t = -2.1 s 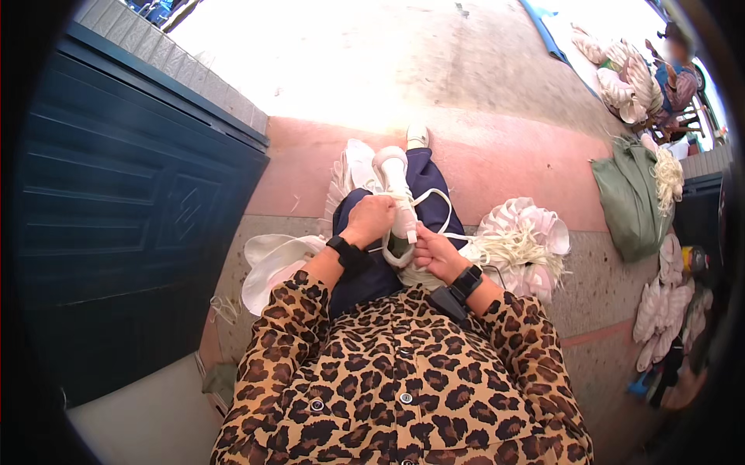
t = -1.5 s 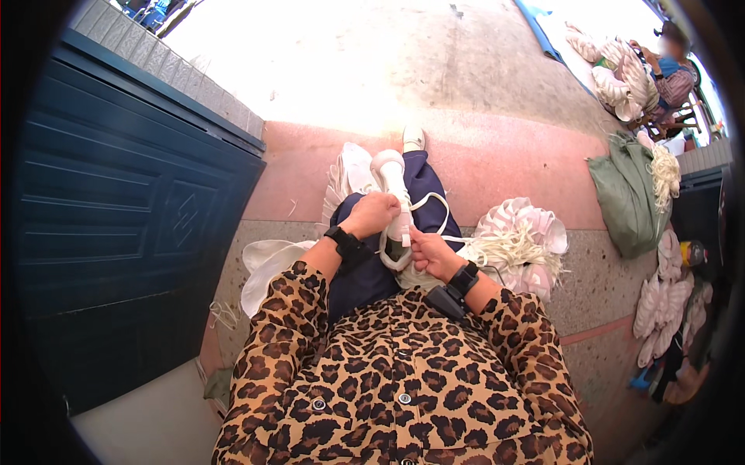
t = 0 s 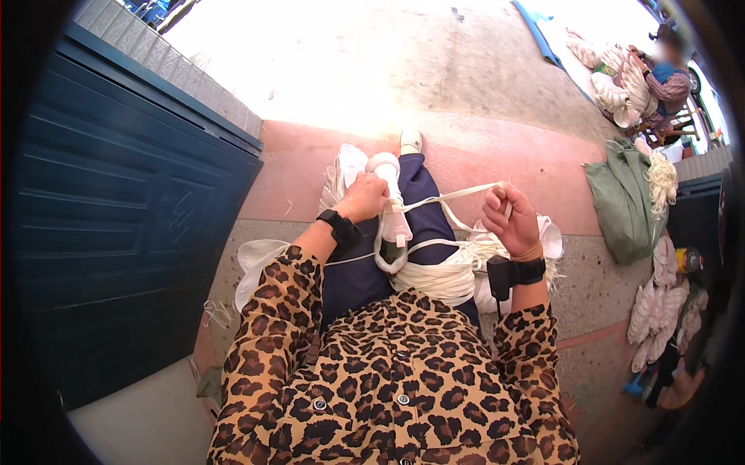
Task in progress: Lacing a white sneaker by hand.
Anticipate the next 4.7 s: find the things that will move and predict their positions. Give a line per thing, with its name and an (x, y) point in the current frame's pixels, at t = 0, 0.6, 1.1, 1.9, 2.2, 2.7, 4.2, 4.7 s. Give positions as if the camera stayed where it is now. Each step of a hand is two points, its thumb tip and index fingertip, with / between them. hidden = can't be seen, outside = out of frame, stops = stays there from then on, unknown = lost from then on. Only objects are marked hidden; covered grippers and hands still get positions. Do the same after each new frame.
flat white shoelace: (436, 199) (441, 209) (441, 211) (412, 206) (397, 201) (394, 198) (388, 207) (388, 206)
left hand: (384, 195)/(384, 191) (387, 199)/(391, 195) (389, 211)/(389, 204) (414, 166)/(409, 177) (410, 166)/(407, 177) (407, 168)/(404, 175) (259, 230)/(252, 213) (250, 220)/(248, 212)
right hand: (508, 183)/(502, 197) (609, 193)/(605, 189) (632, 201)/(630, 207) (435, 204)/(434, 209) (407, 207)/(406, 210) (402, 207)/(401, 211) (449, 176)/(445, 183) (548, 199)/(551, 200)

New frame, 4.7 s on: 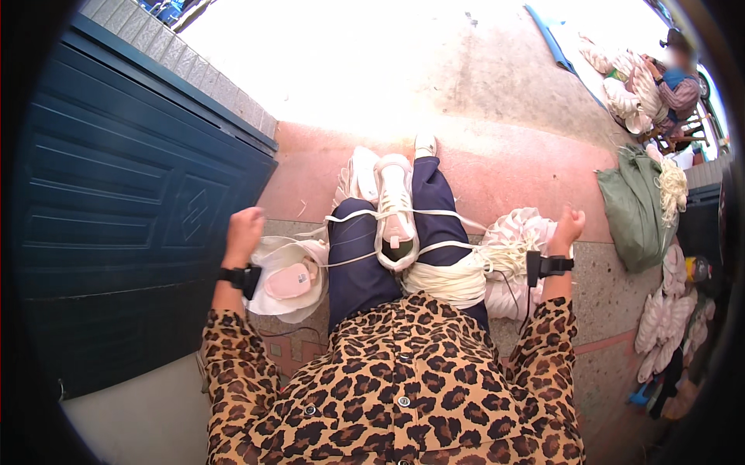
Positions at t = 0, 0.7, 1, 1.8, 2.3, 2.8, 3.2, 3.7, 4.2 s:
left hand: (261, 223)/(259, 216) (383, 225)/(381, 214) (376, 224)/(370, 225) (380, 231)/(373, 232) (380, 221)/(375, 226) (387, 218)/(381, 215) (383, 218)/(384, 215) (388, 208)/(385, 213) (381, 204)/(381, 204)
right hand: (555, 201)/(558, 202) (413, 227)/(414, 219) (418, 231)/(417, 231) (410, 217)/(407, 212) (419, 207)/(422, 204) (404, 212)/(411, 216) stops

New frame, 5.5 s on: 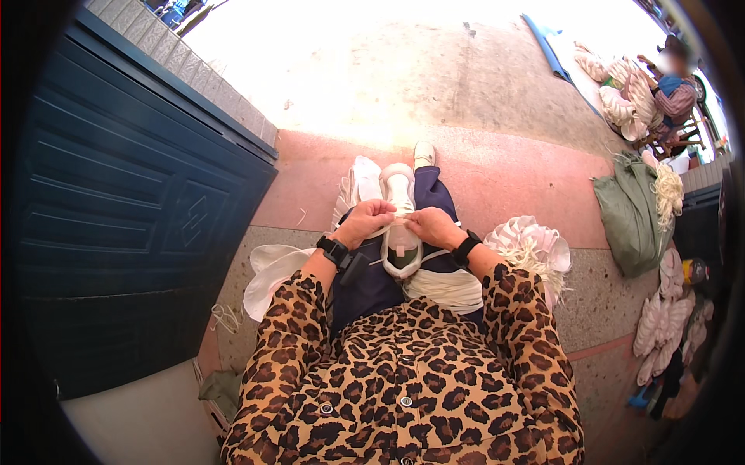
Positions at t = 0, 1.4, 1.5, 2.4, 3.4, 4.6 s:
flat white shoelace: (399, 213) (403, 214) (402, 212) (407, 203) (401, 211) (413, 221)
left hand: (394, 219)/(394, 212) (397, 231)/(397, 229) (405, 232)/(406, 228) (401, 223)/(403, 214) (391, 221)/(389, 215) (373, 223)/(372, 218)
right hand: (407, 224)/(413, 224) (415, 222)/(411, 218) (412, 220)/(409, 217) (413, 208)/(412, 198) (407, 223)/(399, 215) (547, 219)/(541, 215)

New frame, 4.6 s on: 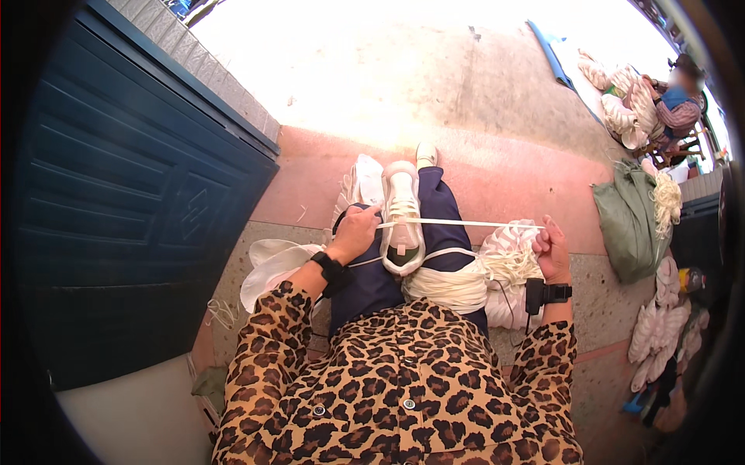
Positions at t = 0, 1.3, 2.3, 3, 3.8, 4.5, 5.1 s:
flat white shoelace: (417, 220) (401, 221) (396, 221) (407, 214) (405, 213) (404, 214) (444, 221)
left hand: (376, 221)/(376, 216) (321, 224)/(324, 225) (309, 196)/(311, 194) (383, 233)/(382, 236) (391, 223)/(387, 228) (391, 233)/(388, 233) (427, 222)/(431, 201)
right hand: (549, 222)/(543, 218) (440, 237)/(439, 235) (426, 227)/(427, 228) (428, 229)/(427, 224) (423, 231)/(425, 229) (420, 231)/(425, 230) (415, 240)/(414, 232)

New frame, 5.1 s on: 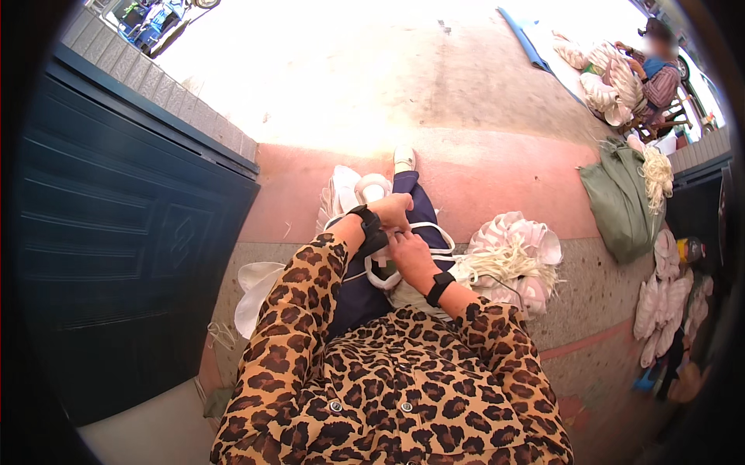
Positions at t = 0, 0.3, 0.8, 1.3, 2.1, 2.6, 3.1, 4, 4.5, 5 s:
flat white shoelace: (424, 227) (406, 205) (434, 229) (429, 233) (381, 232) (383, 225) (385, 238) (378, 237) stops
left hand: (405, 229)/(409, 207) (403, 196)/(398, 183) (424, 231)/(416, 225) (380, 222)/(384, 221) (342, 239)/(342, 239) (365, 236)/(366, 241) (358, 234)/(360, 232) (254, 209)/(269, 212) (361, 257)/(363, 255) (360, 250)/(360, 254)
right hand: (395, 249)/(394, 241) (392, 242)/(393, 237) (511, 199)/(515, 196) (567, 178)/(559, 173) (383, 244)/(383, 242) (379, 246)/(381, 241) (477, 182)/(485, 202) (477, 194)/(471, 198) (407, 247)/(409, 249) (399, 245)/(399, 245)

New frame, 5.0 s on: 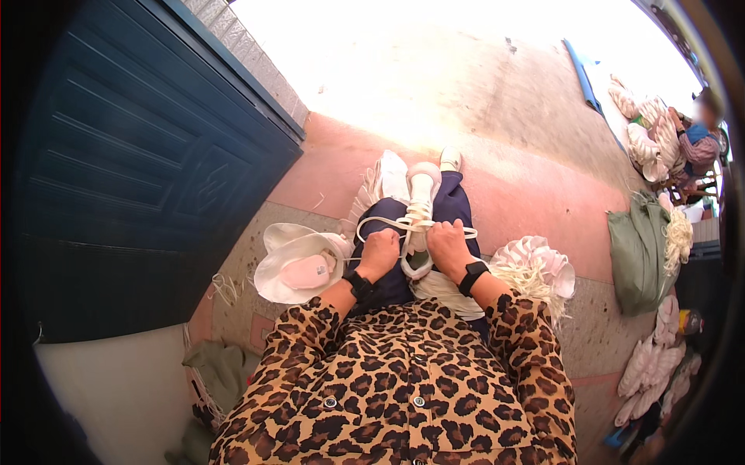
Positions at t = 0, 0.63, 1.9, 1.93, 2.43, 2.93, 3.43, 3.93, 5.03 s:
white and pink sneaker upper: (419, 221) (423, 222) (425, 216) (425, 217) (424, 218) (423, 226) (423, 226) (423, 226) (401, 217)
flat white shoelace: (417, 222) (420, 221) (421, 211) (422, 211) (422, 215) (425, 218) (423, 221) (423, 221) (422, 192)
stack of white shoe uppers: (299, 263) (299, 263) (299, 263) (299, 263) (299, 263) (299, 263) (305, 267) (297, 258) (292, 226)
thin white string: (391, 260) (391, 260) (391, 260) (391, 260) (391, 260) (391, 260) (378, 258) (328, 271) (325, 229)
left hand: (398, 235)/(396, 240) (411, 241)/(408, 238) (411, 230)/(408, 227) (411, 228)/(409, 224) (421, 236)/(422, 231) (418, 193)/(413, 187) (265, 274)/(257, 269) (263, 231)/(263, 230) (323, 205)/(322, 197)
right hand: (436, 240)/(436, 240) (435, 245)/(436, 244) (438, 235)/(439, 231) (437, 235)/(438, 230) (434, 235)/(433, 232) (448, 188)/(447, 187) (455, 264)/(461, 259) (517, 202)/(509, 204) (425, 221)/(417, 229)

